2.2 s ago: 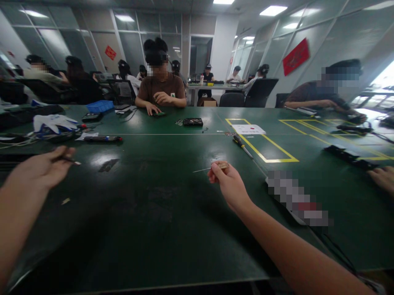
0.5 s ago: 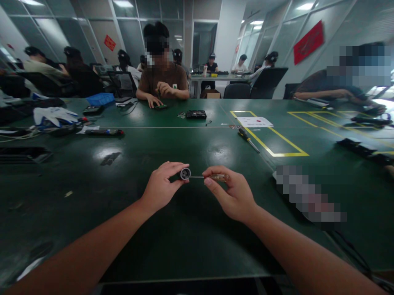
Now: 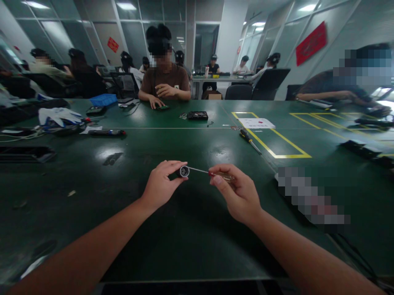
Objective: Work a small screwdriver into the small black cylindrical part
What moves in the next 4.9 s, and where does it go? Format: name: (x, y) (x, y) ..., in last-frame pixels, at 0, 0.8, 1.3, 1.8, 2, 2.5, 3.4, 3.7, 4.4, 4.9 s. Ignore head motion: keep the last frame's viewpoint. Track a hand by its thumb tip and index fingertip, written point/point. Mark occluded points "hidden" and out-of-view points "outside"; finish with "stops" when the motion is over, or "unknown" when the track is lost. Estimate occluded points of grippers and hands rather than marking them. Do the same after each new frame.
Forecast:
small screwdriver with amber and red handle: (214, 174) (207, 176) (205, 176) (203, 177) (202, 178) (202, 178) (204, 177) stops
right hand: (213, 179)/(209, 173) (208, 182)/(205, 174) (210, 182)/(209, 172) (210, 182)/(205, 174) (209, 183)/(204, 174) (209, 183)/(203, 176) (206, 184)/(200, 177) (209, 183)/(204, 176) stops

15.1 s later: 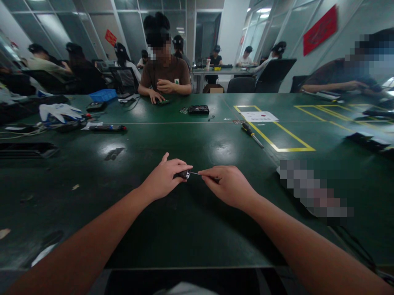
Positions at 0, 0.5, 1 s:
small screwdriver with amber and red handle: (204, 175) (203, 177) (209, 168)
black cylindrical part with silver rim: (184, 174) (183, 170) (176, 167)
left hand: (183, 176)/(193, 168) (184, 176)/(190, 163) (178, 171)/(183, 163)
right hand: (206, 177)/(196, 175) (203, 178)/(195, 177) (210, 169)/(203, 167)

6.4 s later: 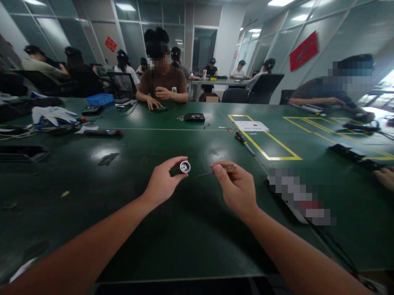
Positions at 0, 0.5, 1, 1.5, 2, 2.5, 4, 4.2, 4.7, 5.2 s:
small screwdriver with amber and red handle: (216, 170) (210, 175) (200, 179) (200, 181) (204, 177) (203, 176) (205, 176) (206, 174) (206, 170) (207, 170)
black cylindrical part with silver rim: (183, 167) (180, 171) (180, 172) (181, 175) stops
left hand: (186, 173)/(188, 157) (181, 177)/(183, 166) (184, 179)/(185, 168) (183, 179)/(185, 169) (184, 179)/(186, 167) (184, 179)/(187, 166) (183, 180)/(191, 166) (183, 179)/(187, 167) (180, 178)/(186, 168) (181, 179)/(188, 170)
right hand: (215, 166)/(210, 168) (208, 177)/(207, 173) (198, 185)/(195, 182) (200, 185)/(197, 181) (203, 182)/(200, 178) (203, 181)/(200, 177) (204, 179)/(201, 176) (203, 177)/(201, 175) (204, 171)/(201, 170) (205, 165)/(204, 167)

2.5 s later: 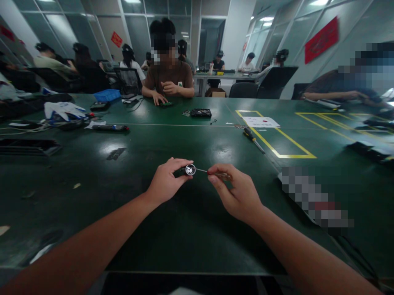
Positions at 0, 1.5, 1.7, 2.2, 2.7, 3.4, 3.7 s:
right hand: (211, 178)/(208, 174) (212, 176)/(208, 173) (211, 174)/(209, 172) (211, 168)/(209, 167) (213, 162)/(211, 164) (209, 172)/(208, 170) (214, 167)/(213, 167)

